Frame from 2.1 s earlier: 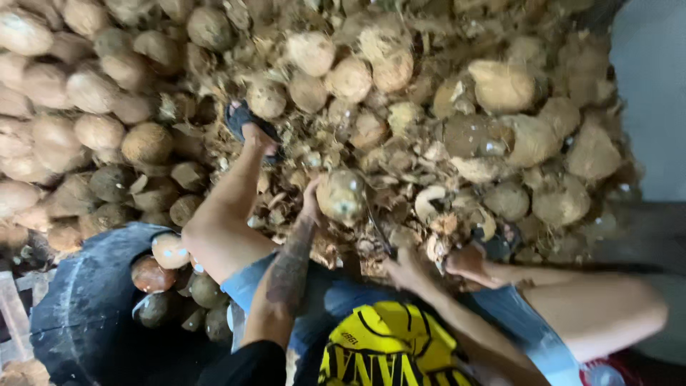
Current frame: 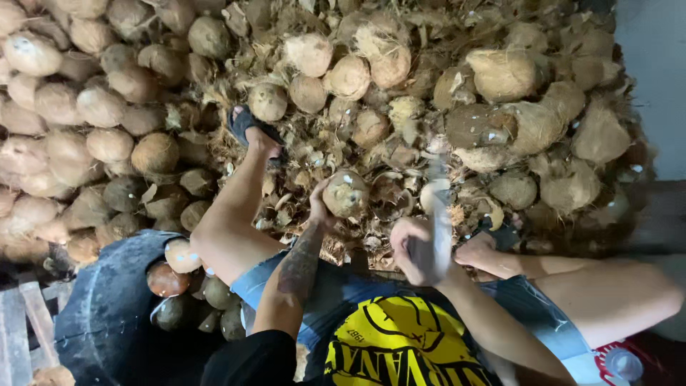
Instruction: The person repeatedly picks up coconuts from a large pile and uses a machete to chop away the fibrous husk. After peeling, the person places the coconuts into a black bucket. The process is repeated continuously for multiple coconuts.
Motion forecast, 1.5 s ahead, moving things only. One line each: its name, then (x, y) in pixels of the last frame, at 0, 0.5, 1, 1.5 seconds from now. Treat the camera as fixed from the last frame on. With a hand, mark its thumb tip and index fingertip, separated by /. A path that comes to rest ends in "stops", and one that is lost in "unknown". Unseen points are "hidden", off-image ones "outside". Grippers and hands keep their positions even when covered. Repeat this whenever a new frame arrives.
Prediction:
machete with dark handle: (437, 223) (417, 210) (473, 311) (472, 232)
right hand: (414, 233)/(411, 239) (400, 250)/(402, 257) (398, 257)/(402, 251) (401, 254)/(434, 217)

